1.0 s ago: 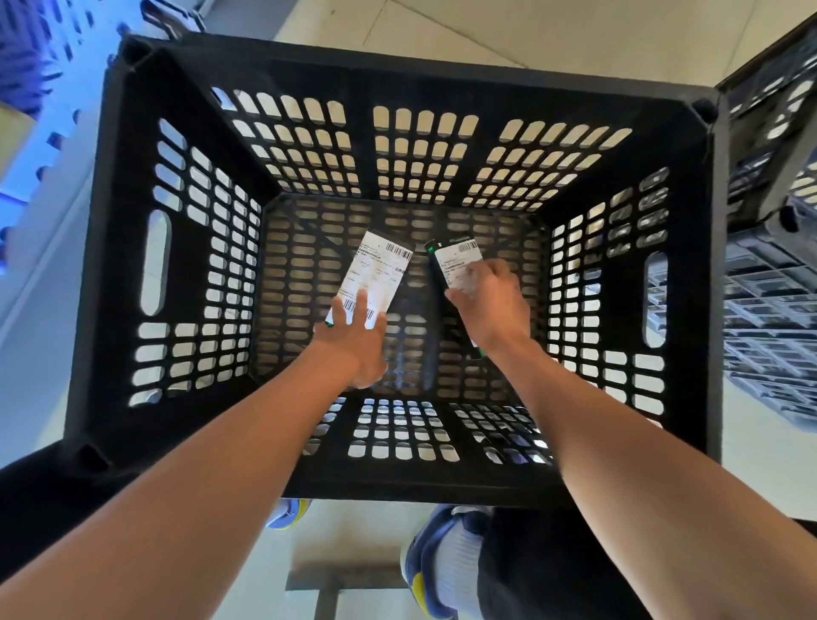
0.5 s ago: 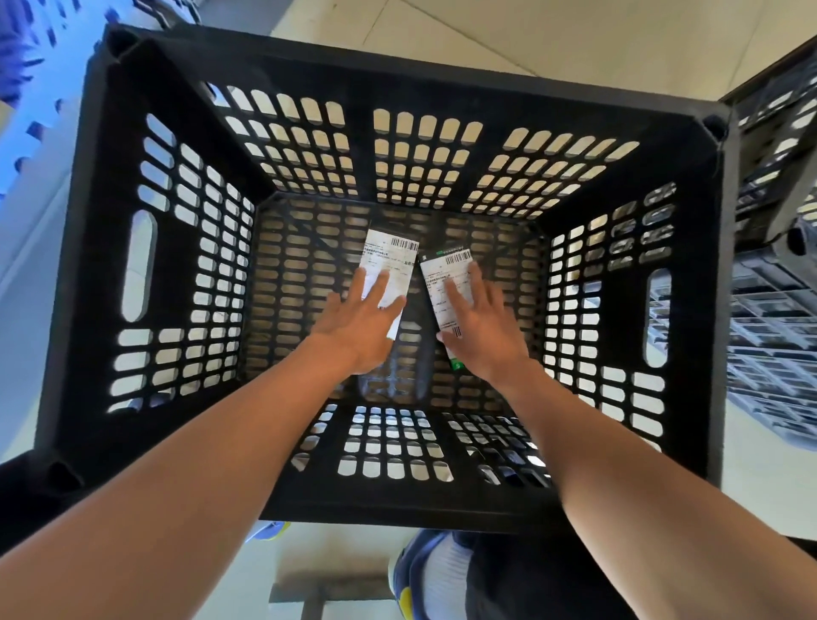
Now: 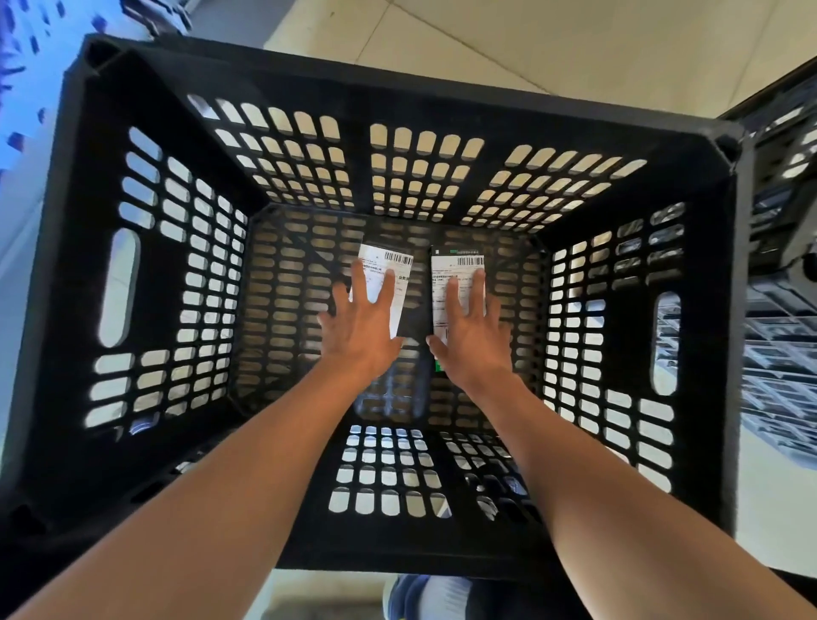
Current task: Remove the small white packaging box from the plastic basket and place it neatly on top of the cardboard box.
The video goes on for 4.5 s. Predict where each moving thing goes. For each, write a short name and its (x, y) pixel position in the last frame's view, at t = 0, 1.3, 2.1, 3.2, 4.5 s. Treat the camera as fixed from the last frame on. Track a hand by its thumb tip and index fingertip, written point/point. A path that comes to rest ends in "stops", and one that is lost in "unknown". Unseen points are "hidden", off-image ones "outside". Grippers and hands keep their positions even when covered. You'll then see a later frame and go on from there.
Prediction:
small black box with white label: (380, 291) (186, 280) hidden hidden hidden
small black box with white label: (457, 304) (406, 263) hidden hidden hidden
left hand: (401, 340)/(386, 271) (262, 376)/(201, 232) unknown
right hand: (432, 335)/(456, 278) (363, 367)/(378, 238) unknown

